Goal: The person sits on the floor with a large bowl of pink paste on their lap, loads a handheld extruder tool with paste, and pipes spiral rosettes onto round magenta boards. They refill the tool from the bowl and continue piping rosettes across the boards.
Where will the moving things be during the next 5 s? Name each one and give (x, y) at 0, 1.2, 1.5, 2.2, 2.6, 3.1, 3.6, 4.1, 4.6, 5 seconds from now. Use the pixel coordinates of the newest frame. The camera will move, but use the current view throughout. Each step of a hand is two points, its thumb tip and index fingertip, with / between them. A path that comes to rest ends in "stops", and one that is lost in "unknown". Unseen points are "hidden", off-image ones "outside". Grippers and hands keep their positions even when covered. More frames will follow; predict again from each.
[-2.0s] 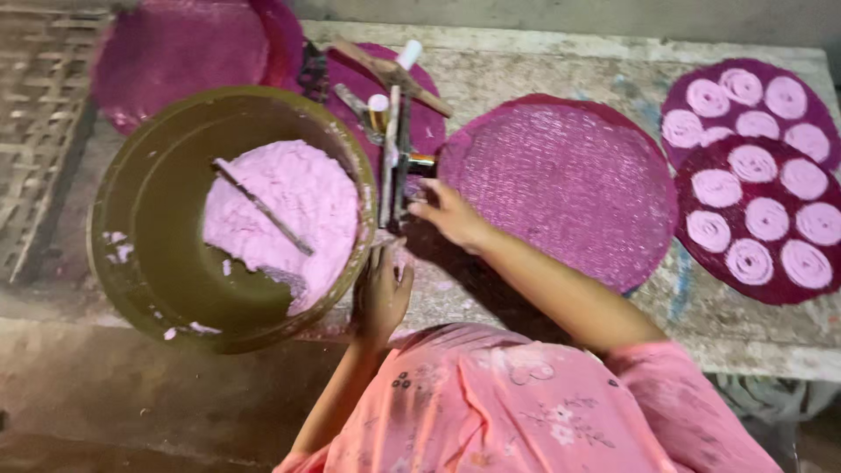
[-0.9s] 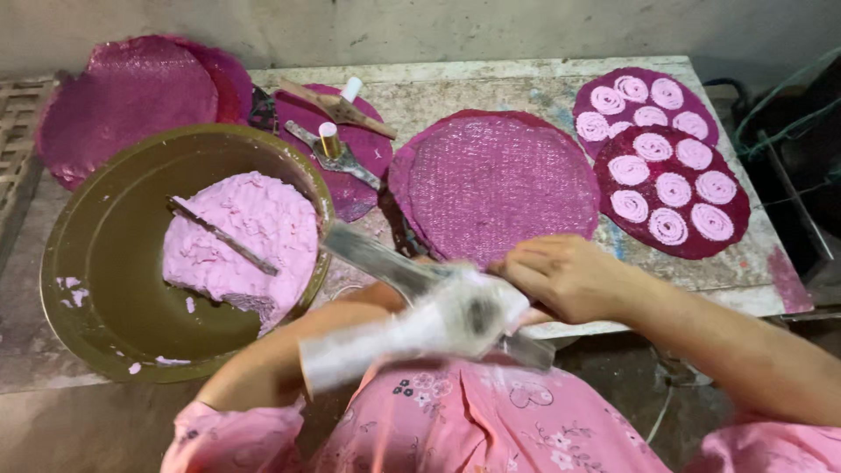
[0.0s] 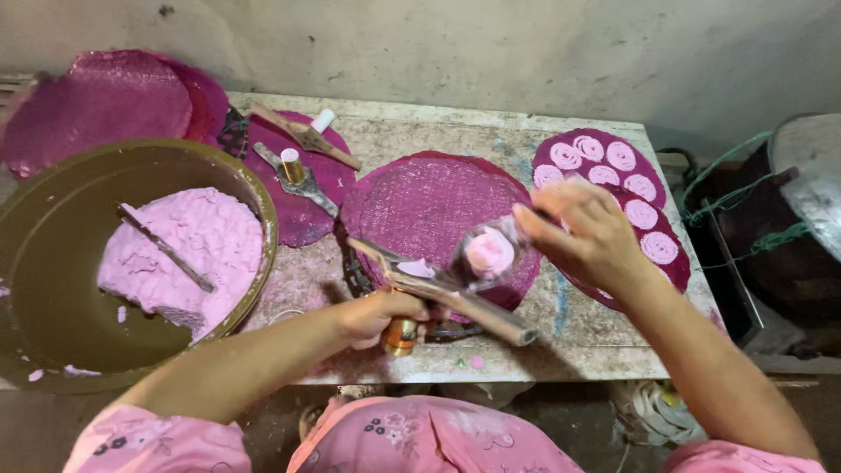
dark wooden press handle with brass barrel: (418, 286) (107, 252) (68, 227) (53, 237) (42, 233) (87, 249) (136, 252) (117, 192) (153, 245) (133, 252)
pale wooden press handle with white plunger: (489, 252) (115, 163) (70, 151) (49, 164) (37, 179) (105, 175) (178, 192) (119, 127) (189, 173) (179, 198)
long thin knife: (167, 248) (167, 248) (167, 248) (154, 291) (257, 317) (231, 279) (182, 248) (217, 263) (218, 250) (147, 258)
left hand: (422, 313)/(446, 305) (136, 248)/(100, 212) (109, 217)/(86, 199) (98, 222)/(45, 190) (86, 220)/(24, 191) (120, 244)/(65, 204) (169, 264)/(150, 228) (119, 205)/(83, 143) (162, 243)/(125, 173) (166, 290)/(156, 235)
right hand: (531, 234)/(520, 213) (146, 268)/(89, 230) (169, 239)/(129, 223) (206, 286)/(187, 284) (286, 319)/(279, 325) (249, 287)/(242, 280) (214, 271)/(200, 248) (227, 280)/(217, 254) (228, 260)/(237, 253) (184, 276)/(172, 245)

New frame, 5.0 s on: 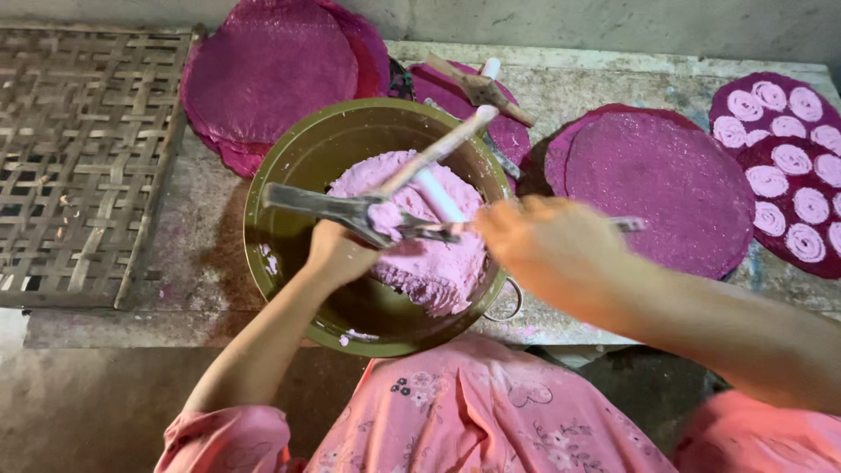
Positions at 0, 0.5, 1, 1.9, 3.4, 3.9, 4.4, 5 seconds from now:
dark wooden press handle with brass barrel: (378, 219) (362, 197) (363, 169) (558, 230) (653, 216) (648, 200) (648, 195) (655, 189)
pale wooden press handle with white plunger: (420, 163) (398, 139) (379, 88) (735, 182) (695, 191) (692, 176) (693, 173) (700, 164)
long thin knife: (463, 230) (468, 211) (441, 191) (404, 212) stops
left hand: (417, 257)/(391, 201) (391, 214)/(375, 175) (391, 174)/(334, 107) (577, 260)/(577, 210) (591, 149)/(599, 133) (580, 119)/(595, 115) (581, 110)/(603, 106) (588, 104)/(609, 104)
right hand: (507, 248)/(487, 216) (488, 239)/(480, 219) (457, 219)/(449, 194) (774, 168)/(677, 126) (744, 224)/(704, 258) (730, 205)/(710, 254) (733, 206)/(710, 248) (739, 197)/(720, 241)

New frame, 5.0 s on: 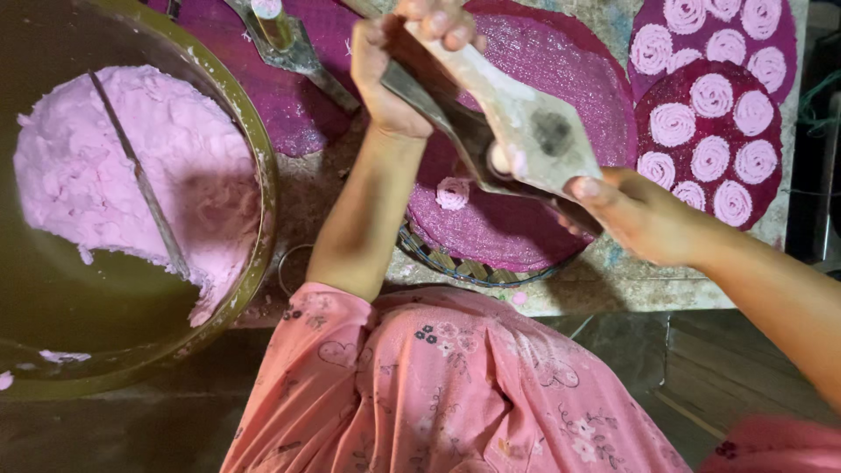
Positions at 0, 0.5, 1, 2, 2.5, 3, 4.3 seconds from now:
dark wooden press handle with brass barrel: (482, 164) (500, 196) (439, 175) (511, 140) (486, 108) (561, 136) (631, 167)
pale wooden press handle with white plunger: (543, 134) (562, 165) (490, 143) (573, 115) (544, 92) (628, 146) (697, 197)
left hand: (384, 19)/(413, 24) (396, 64)/(426, 61) (324, 26)/(353, 29) outside (448, 140)/(457, 113) (414, 180)/(420, 167) (200, 176)/(181, 160)
right hand: (585, 184)/(568, 224) (606, 212)/(591, 263) (534, 191)/(528, 230) (609, 171)/(577, 204) (575, 144)/(552, 170) (643, 209)/(574, 175) (686, 261)/(625, 202)

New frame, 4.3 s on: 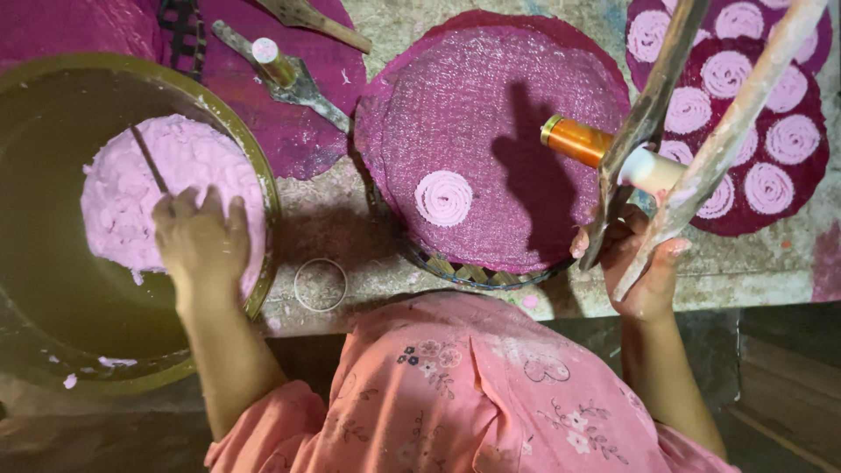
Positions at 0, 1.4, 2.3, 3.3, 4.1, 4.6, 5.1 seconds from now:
dark wooden press handle with brass barrel: (623, 158) (620, 155) (462, 186) (447, 157) (417, 144) (466, 153) (463, 136)
pale wooden press handle with white plunger: (696, 181) (701, 177) (503, 150) (485, 123) (453, 113) (501, 120) (502, 105)
left hand: (220, 203)/(206, 191) (381, 142)/(337, 104) (334, 75)/(367, 84) (306, 44)/(343, 62) (267, 23)/(312, 43) (338, 42)/(370, 55) outside/(367, 22)
right hand: (688, 249)/(625, 194) (698, 251)/(606, 210) (552, 174)/(547, 228) (529, 155)/(549, 196) (492, 147)/(510, 184) (539, 149)/(560, 193) (547, 140)/(545, 156)

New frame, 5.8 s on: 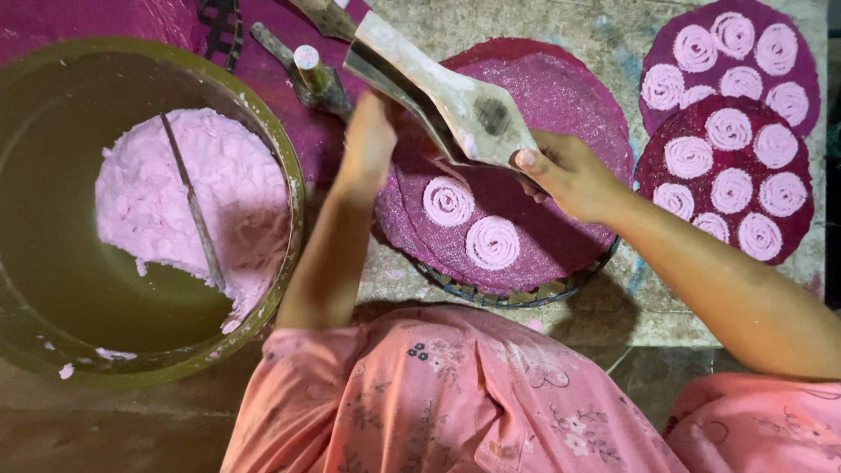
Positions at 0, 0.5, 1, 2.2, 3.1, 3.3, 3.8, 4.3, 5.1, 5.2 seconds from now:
dark wooden press handle with brass barrel: (444, 142) (442, 124) (528, 155) (622, 185) (597, 185) (554, 184) (459, 192) (441, 175) (448, 194) (465, 188)
pale wooden press handle with white plunger: (485, 118) (485, 102) (574, 157) (673, 193) (643, 188) (600, 176) (488, 161) (471, 146) (474, 165) (491, 155)
left hand: (400, 74)/(410, 39) (411, 159)/(404, 136) (427, 214)/(425, 208) (414, 245)/(427, 225) (394, 206)/(391, 190) (388, 204)/(353, 170) (339, 92)/(380, 116) (324, 76)/(363, 104) (330, 92)/(365, 116) (353, 91)/(385, 112)
right hand: (519, 151)/(511, 168) (514, 144)/(503, 163) (599, 213)/(543, 195) (672, 259)/(617, 219) (659, 248)/(599, 217) (622, 227)/(570, 237) (528, 186)/(528, 205) (508, 173)/(510, 167) (513, 188)/(508, 183) (532, 180)/(533, 177)

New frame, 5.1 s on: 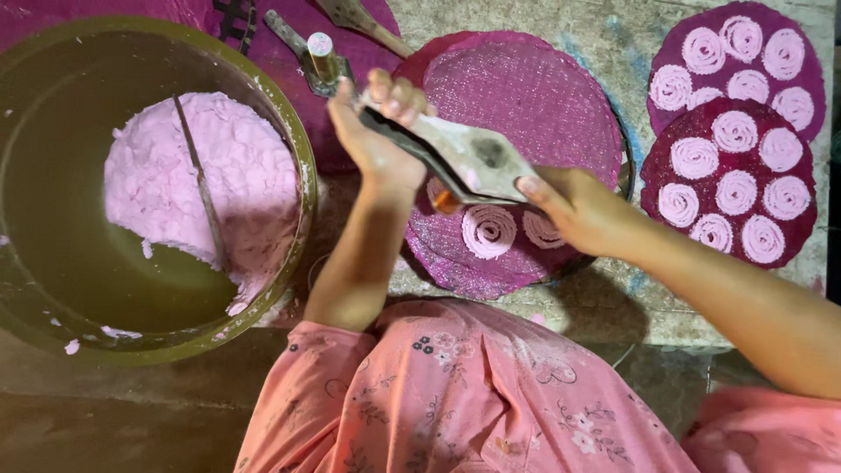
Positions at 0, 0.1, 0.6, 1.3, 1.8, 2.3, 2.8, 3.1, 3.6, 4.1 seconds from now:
dark wooden press handle with brass barrel: (457, 184) (474, 179) (440, 179) (425, 153) (502, 180) (548, 189) (528, 145) (414, 188) (285, 212) (291, 217)
pale wooden press handle with white plunger: (484, 155) (501, 146) (464, 148) (448, 124) (530, 150) (587, 163) (565, 123) (434, 154) (289, 191) (295, 195)
left hand: (344, 78)/(378, 103) (367, 78)/(397, 100) (327, 69)/(357, 94) (308, 35)/(337, 61) (404, 59)/(430, 88) (460, 43)/(484, 78) (490, 97)/(504, 85) (462, 177)/(454, 138) (318, 180)/(296, 147) (328, 189)/(299, 154)
right hand: (522, 179)/(516, 175) (541, 172)/(541, 171) (502, 174)/(495, 172) (485, 150)/(481, 146) (571, 181)/(570, 191) (629, 199)/(623, 232) (602, 162)/(598, 194) (536, 182)/(513, 182) (498, 203)/(495, 195) (479, 189)/(485, 178)

